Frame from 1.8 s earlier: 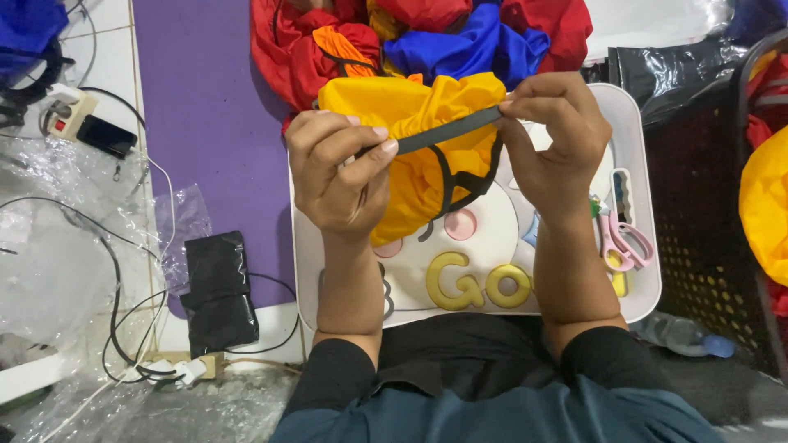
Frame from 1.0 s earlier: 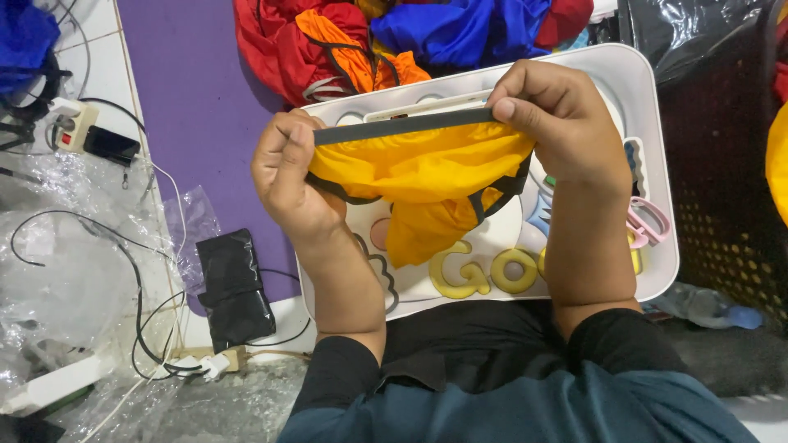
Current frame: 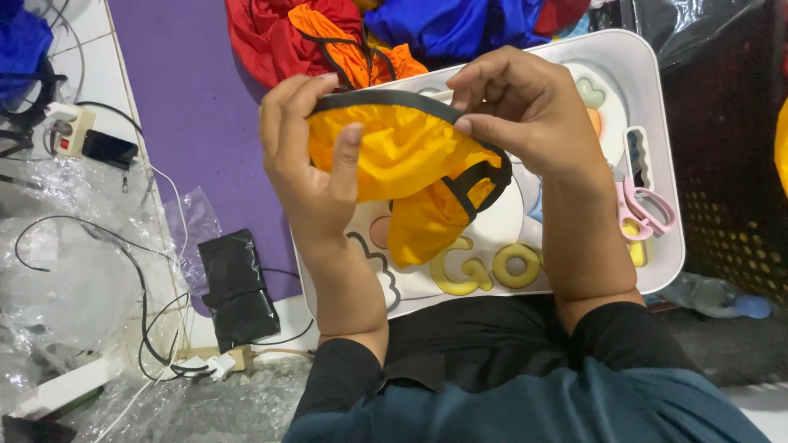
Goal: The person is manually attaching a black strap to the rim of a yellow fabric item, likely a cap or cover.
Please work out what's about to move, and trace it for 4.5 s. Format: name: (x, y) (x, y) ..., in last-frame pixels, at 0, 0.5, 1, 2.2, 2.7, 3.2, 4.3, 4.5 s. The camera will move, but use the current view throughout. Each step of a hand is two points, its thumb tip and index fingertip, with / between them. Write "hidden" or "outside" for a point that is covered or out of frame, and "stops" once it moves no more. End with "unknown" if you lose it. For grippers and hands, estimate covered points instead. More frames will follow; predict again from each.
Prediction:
yellow fabric cover with dark trim: (412, 166) (424, 177) (417, 175) (413, 145) (426, 155) (428, 145) (390, 111) (371, 105)
left hand: (363, 120)/(337, 83) (411, 124)/(397, 118) (348, 121)/(349, 121) (356, 144)/(350, 170) (395, 141)/(386, 131) (417, 130)/(410, 174) (319, 103)/(334, 84) (341, 93)/(365, 92)
right hand: (460, 127)/(462, 88) (462, 113)/(452, 84) (454, 133)/(450, 124) (487, 78)/(507, 101) (459, 88)/(481, 81) (475, 75)/(479, 87) (435, 92)/(426, 106) (416, 105)/(418, 113)

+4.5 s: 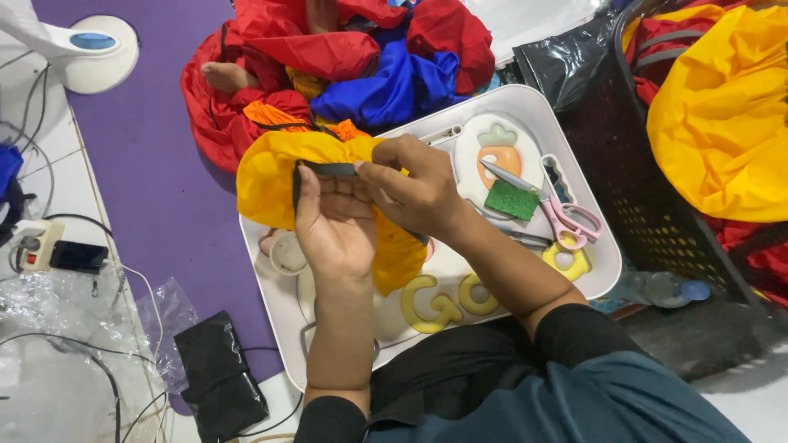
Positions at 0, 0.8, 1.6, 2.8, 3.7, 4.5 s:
yellow fabric cover with dark trim: (323, 172) (325, 183) (319, 190) (373, 192) (376, 215) (382, 213)
left hand: (297, 167)/(317, 163) (311, 186)/(267, 172) (266, 216)/(219, 215) (360, 207)/(331, 181) (296, 204)/(313, 214) (347, 204)/(336, 204)
right hand: (359, 167)/(361, 174) (379, 161)/(377, 164) (409, 155)/(437, 147) (404, 148)/(403, 148) (410, 151)/(416, 156) (371, 194)/(378, 167)

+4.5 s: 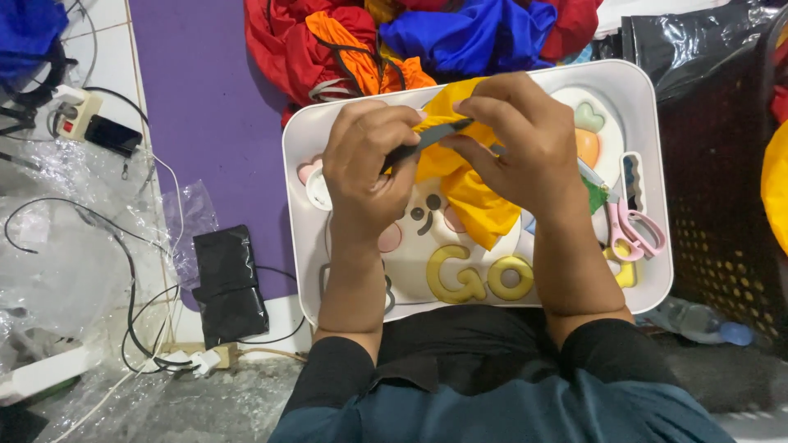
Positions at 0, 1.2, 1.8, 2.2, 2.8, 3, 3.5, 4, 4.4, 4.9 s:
yellow fabric cover with dark trim: (456, 160) (441, 157) (433, 162) (442, 158) (416, 154) (413, 163) (421, 171) (436, 173) stops
left hand: (420, 140)/(415, 136) (370, 134)/(370, 125) (386, 139)/(374, 124) (401, 131)/(398, 129) (304, 124)/(304, 166) (350, 115)/(347, 137) (409, 135)/(391, 152) (399, 133)/(400, 134) (367, 129)/(376, 134) (406, 132)/(407, 122)
right hand: (443, 136)/(465, 105) (479, 105)/(479, 98) (449, 126)/(448, 116) (471, 120)/(480, 117) (516, 100)/(524, 108) (480, 111)/(483, 113) (452, 139)/(464, 135) (488, 118)/(487, 120) (508, 102)/(506, 107) (483, 107)/(486, 108)

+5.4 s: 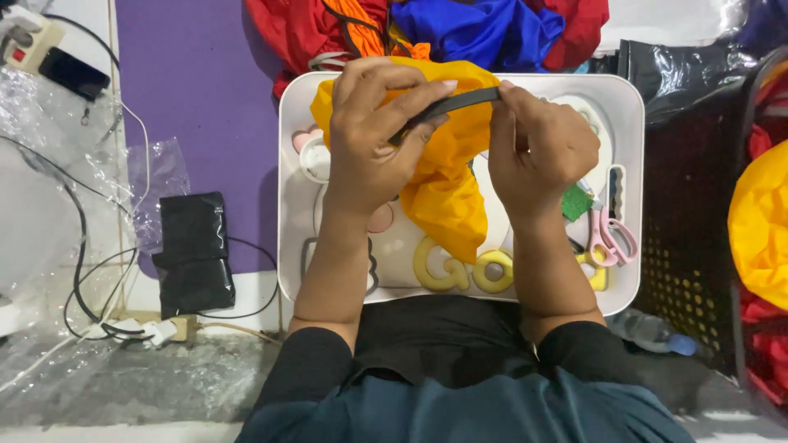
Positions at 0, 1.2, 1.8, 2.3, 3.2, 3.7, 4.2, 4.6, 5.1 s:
yellow fabric cover with dark trim: (443, 148) (389, 170) (404, 177) (393, 170) (257, 179) (347, 152) (373, 152) (369, 162) (363, 169)
left hand: (440, 119)/(451, 86) (387, 180)/(389, 172) (376, 177)/(382, 165) (395, 186)/(390, 170) (454, 134)/(461, 128) (422, 163)/(417, 153) (424, 126)/(438, 142) (408, 146)/(425, 154) (416, 157)/(424, 169)
right hand: (504, 93)/(503, 90) (433, 171)/(427, 162) (471, 155)/(467, 159) (423, 175)/(421, 176) (435, 178)/(425, 175) (428, 183)/(445, 162) (496, 152)/(497, 148) (469, 173)/(476, 140) (435, 166)/(437, 163)

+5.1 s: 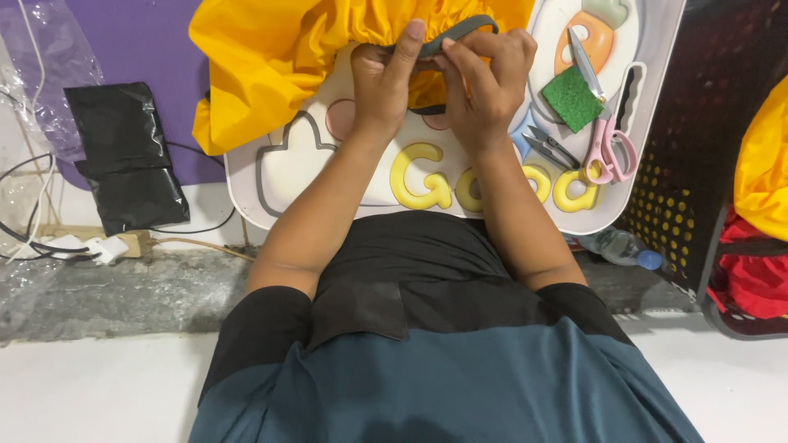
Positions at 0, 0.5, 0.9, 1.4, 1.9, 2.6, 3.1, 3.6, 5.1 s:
yellow fabric cover with dark trim: (335, 47) (331, 48) (357, 24) (395, 10) (378, 15) (385, 14) (415, 10) (413, 9) (430, 17)
left hand: (415, 34)/(423, 53) (407, 34)/(418, 33) (424, 39)/(429, 29) (433, 38)/(417, 17) (439, 27)/(431, 17) (431, 24)/(418, 13) (448, 47)/(445, 33) (405, 21)/(410, 17) (416, 32)/(427, 43)
right hand: (439, 49)/(445, 46) (474, 60)/(469, 75) (479, 47)/(483, 36) (449, 78)/(447, 96) (526, 29)/(510, 41) (545, 29)/(524, 45) (498, 44)/(483, 63) (524, 36)/(508, 58) (469, 62)/(462, 63)

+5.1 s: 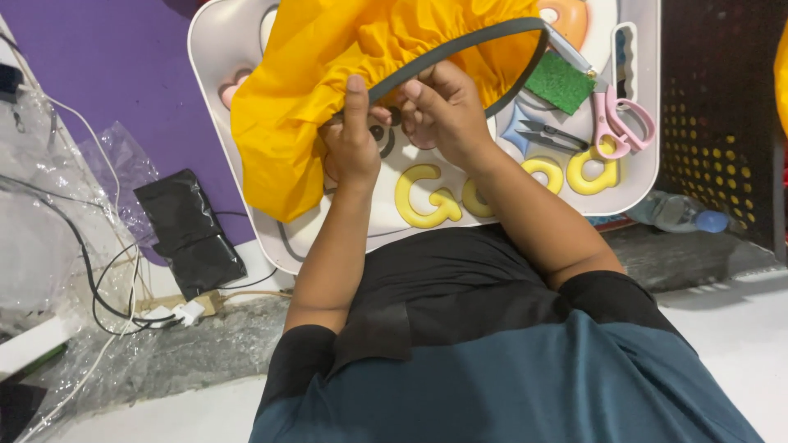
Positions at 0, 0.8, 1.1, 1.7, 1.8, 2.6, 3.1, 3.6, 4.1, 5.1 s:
yellow fabric cover with dark trim: (363, 64) (371, 66) (380, 59) (402, 42) (395, 46) (345, 61) (323, 80) (300, 92) (297, 97) (306, 96)
small black thread snips: (553, 137) (553, 137) (553, 137) (553, 137) (553, 137) (553, 137) (547, 138) (541, 139) (548, 146) (399, 94)
left hand: (349, 84)/(373, 83) (375, 93)/(368, 70) (370, 83)/(362, 61) (367, 88)/(362, 66) (357, 88)/(359, 71) (313, 97)/(339, 83) (317, 93)/(346, 90) (295, 105)/(325, 130) (301, 108)/(319, 94) (318, 109)/(350, 103)
right hand: (413, 90)/(410, 91) (417, 84)/(410, 75) (420, 82)/(416, 79) (423, 63)/(422, 73) (419, 65)/(414, 74) (408, 108)/(406, 103) (454, 116)/(454, 106) (537, 174)/(536, 146) (538, 171)/(534, 139) (374, 105)/(359, 81)

